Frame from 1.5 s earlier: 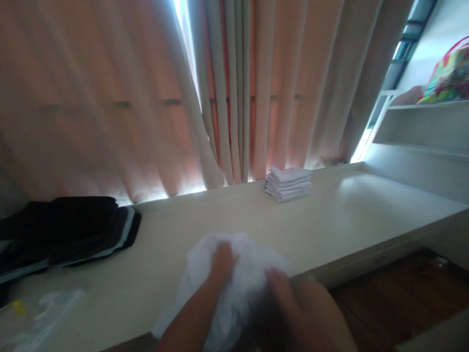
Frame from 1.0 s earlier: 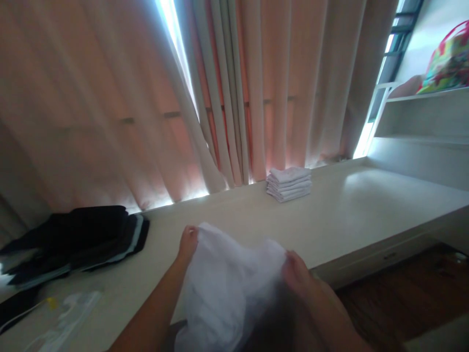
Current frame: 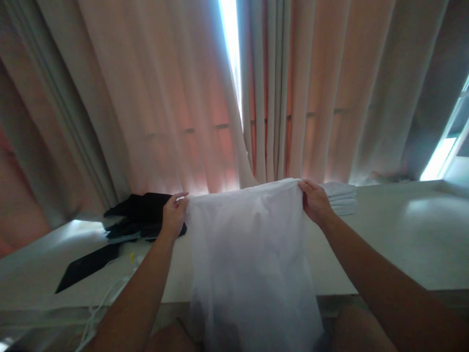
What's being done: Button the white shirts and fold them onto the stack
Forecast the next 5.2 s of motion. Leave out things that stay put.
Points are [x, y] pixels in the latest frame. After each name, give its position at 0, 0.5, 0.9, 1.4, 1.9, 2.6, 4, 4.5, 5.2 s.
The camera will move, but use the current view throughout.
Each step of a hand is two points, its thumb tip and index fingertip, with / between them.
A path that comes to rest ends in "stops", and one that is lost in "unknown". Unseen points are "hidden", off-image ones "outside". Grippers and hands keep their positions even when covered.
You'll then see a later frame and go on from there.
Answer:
left hand: [190, 201]/[189, 196] [211, 210]/[210, 210] [241, 234]/[233, 231] [245, 237]/[242, 235] [247, 242]/[251, 240] [250, 244]/[248, 244] [253, 246]/[254, 247] stops
right hand: [298, 184]/[293, 188] [283, 203]/[284, 210] [259, 229]/[259, 233] [253, 242]/[254, 237] [255, 242]/[252, 242] [253, 245]/[253, 238] [254, 247]/[252, 245] stops

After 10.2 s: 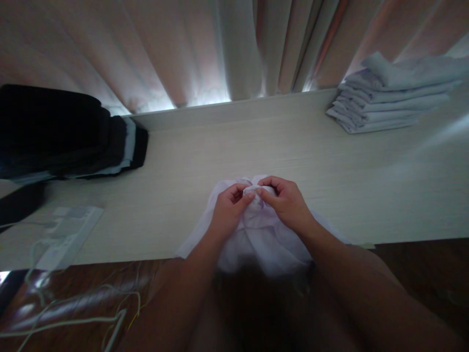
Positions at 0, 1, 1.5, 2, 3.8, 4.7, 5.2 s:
white button-up shirt: [256, 230] [261, 233] [262, 235] [263, 228] [256, 225] [260, 221] [253, 219]
left hand: [255, 193]/[255, 191] [257, 204]/[261, 204] [258, 214]/[253, 217] [247, 194]/[242, 194] unknown
right hand: [257, 190]/[256, 189] [264, 207]/[265, 197] [268, 214]/[269, 206] [271, 198]/[274, 187] [258, 193]/[255, 193] [265, 189]/[265, 183] [262, 194]/[259, 191]

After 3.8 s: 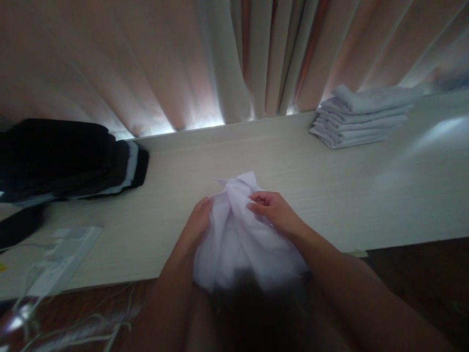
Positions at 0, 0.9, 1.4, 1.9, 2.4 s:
right hand: [248, 206]/[246, 207] [254, 203]/[254, 198] [252, 207]/[248, 205] [249, 211]/[245, 209] [247, 212]/[244, 213]

